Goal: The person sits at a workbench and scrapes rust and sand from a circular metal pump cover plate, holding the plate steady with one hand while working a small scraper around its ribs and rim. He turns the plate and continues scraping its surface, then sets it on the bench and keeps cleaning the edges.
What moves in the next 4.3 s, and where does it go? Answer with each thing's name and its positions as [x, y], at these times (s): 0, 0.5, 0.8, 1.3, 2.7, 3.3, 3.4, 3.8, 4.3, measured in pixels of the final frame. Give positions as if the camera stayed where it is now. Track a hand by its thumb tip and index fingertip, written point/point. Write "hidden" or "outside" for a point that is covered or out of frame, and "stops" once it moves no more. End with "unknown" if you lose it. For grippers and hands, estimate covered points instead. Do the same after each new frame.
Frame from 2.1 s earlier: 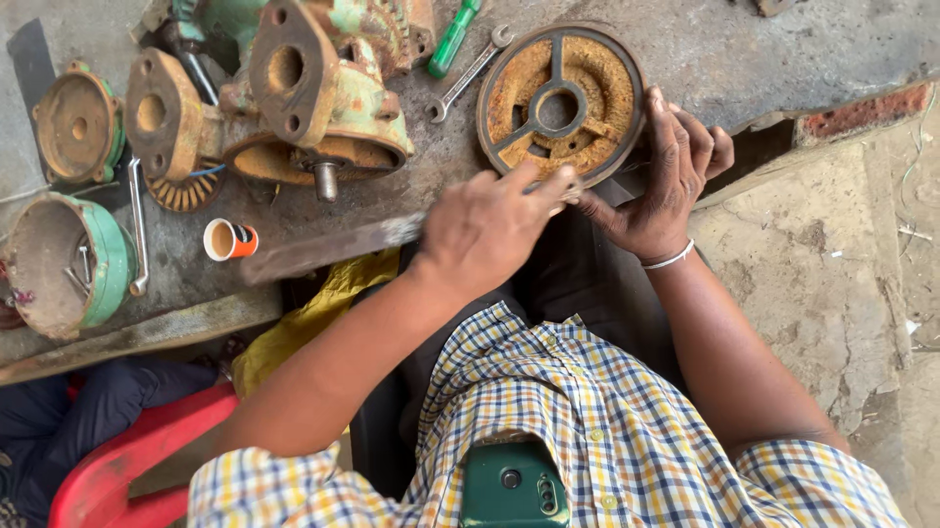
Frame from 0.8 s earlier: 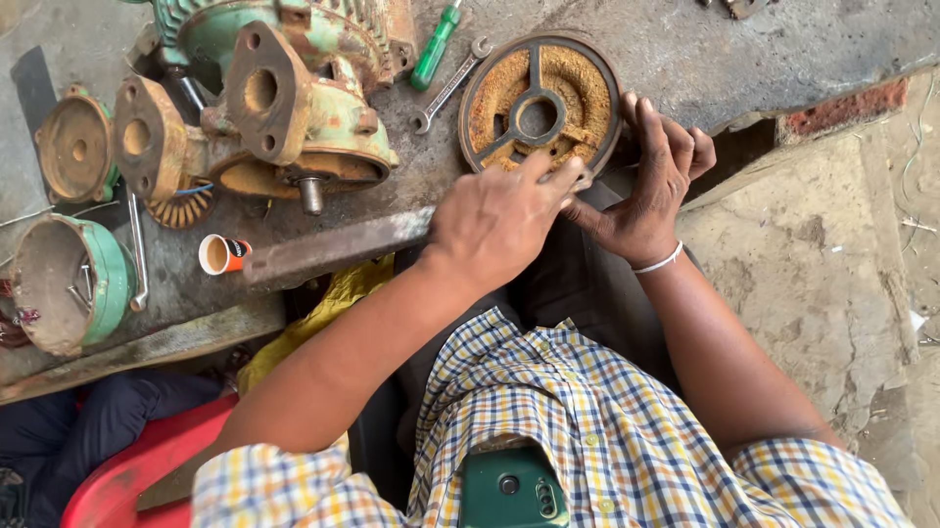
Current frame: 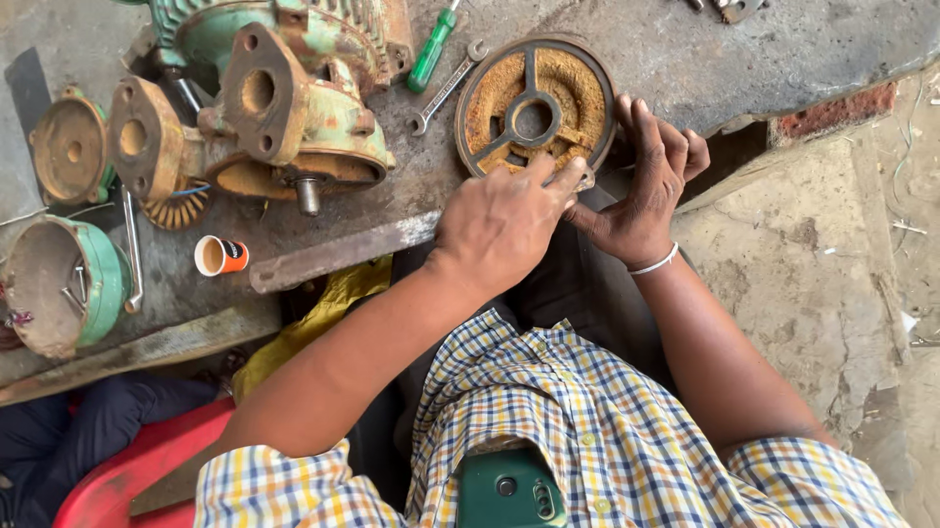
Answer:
round rusty pump cover plate: [535, 116] [536, 117] [521, 120] [560, 108] [600, 94] [597, 95] [593, 95] [571, 106] [587, 103]
long flat metal scraper blade: [420, 229] [430, 217] [553, 223] [826, 235] [890, 281] [898, 273] [886, 258] [809, 222] [858, 110]
left hand: [558, 201]/[574, 163] [573, 192]/[584, 153] [569, 226]/[580, 149] [593, 206]/[597, 129] [661, 167]/[639, 112] [655, 173]/[636, 110] [653, 171]/[633, 113] [629, 178]/[612, 122] [630, 192]/[618, 130]
right hand: [549, 200]/[642, 103] [552, 192]/[649, 99] [649, 208]/[732, 133] [813, 215]/[846, 161] [700, 137]/[717, 120] [697, 125]/[715, 111] [699, 126]/[714, 107] [663, 98]/[677, 83] outside

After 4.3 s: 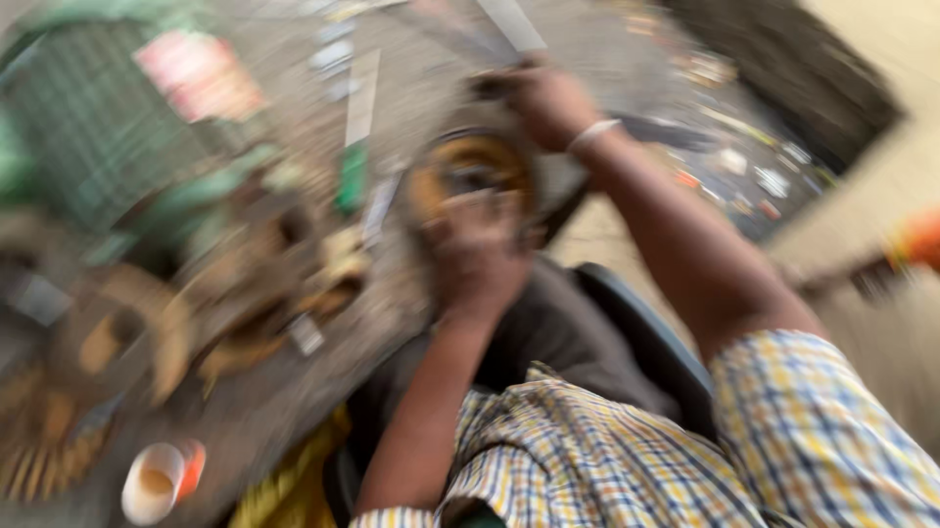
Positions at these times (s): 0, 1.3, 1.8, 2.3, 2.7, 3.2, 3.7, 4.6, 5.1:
long flat metal scraper blade: [646, 129] [536, 109] [536, 109] [536, 109] [539, 101] [556, 46] [732, 222] [721, 208] [705, 235]
left hand: [534, 233]/[503, 194] [537, 235]/[509, 198] [533, 233]/[503, 197] [537, 229]/[506, 189] [539, 222]/[505, 184] [541, 218]/[506, 181] [546, 206]/[511, 179] [546, 209]/[510, 174] [544, 207]/[503, 172]
right hand: [491, 94]/[449, 66] [472, 49]/[478, 37] outside [751, 70]/[742, 57] [469, 107]/[464, 69] [499, 36]/[494, 13] [582, 183]/[570, 165] [563, 172]/[557, 152] [559, 190]/[549, 176]

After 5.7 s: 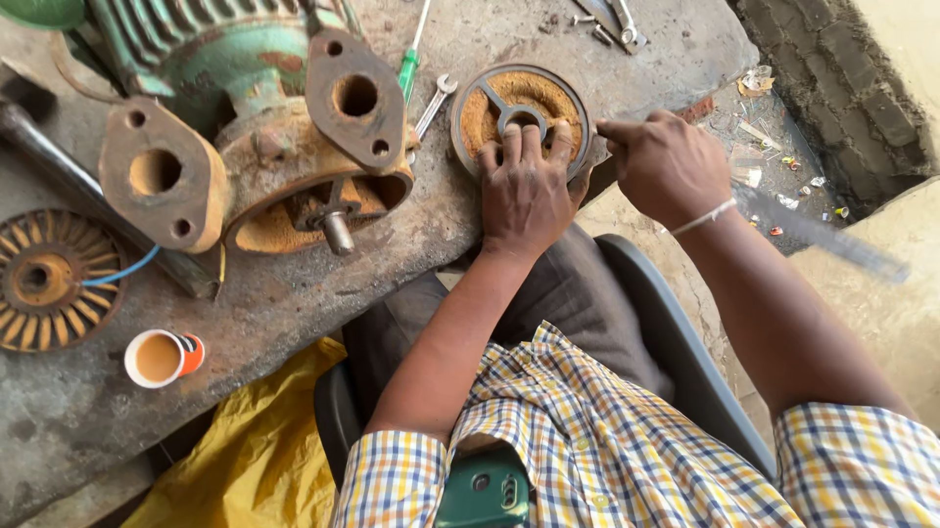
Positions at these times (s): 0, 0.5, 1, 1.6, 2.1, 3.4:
long flat metal scraper blade: [754, 202] [743, 206] [762, 201] [766, 200] [756, 200] [745, 151]
left hand: [587, 164]/[558, 118] [587, 164]/[558, 118] [589, 165]/[560, 118] [718, 69]/outside [588, 179]/[553, 113] [587, 174]/[553, 118]
right hand: [616, 141]/[605, 132] [603, 141]/[590, 128] [619, 139]/[608, 133] [618, 144]/[626, 118] [613, 135]/[598, 123] [596, 106]/[584, 92]

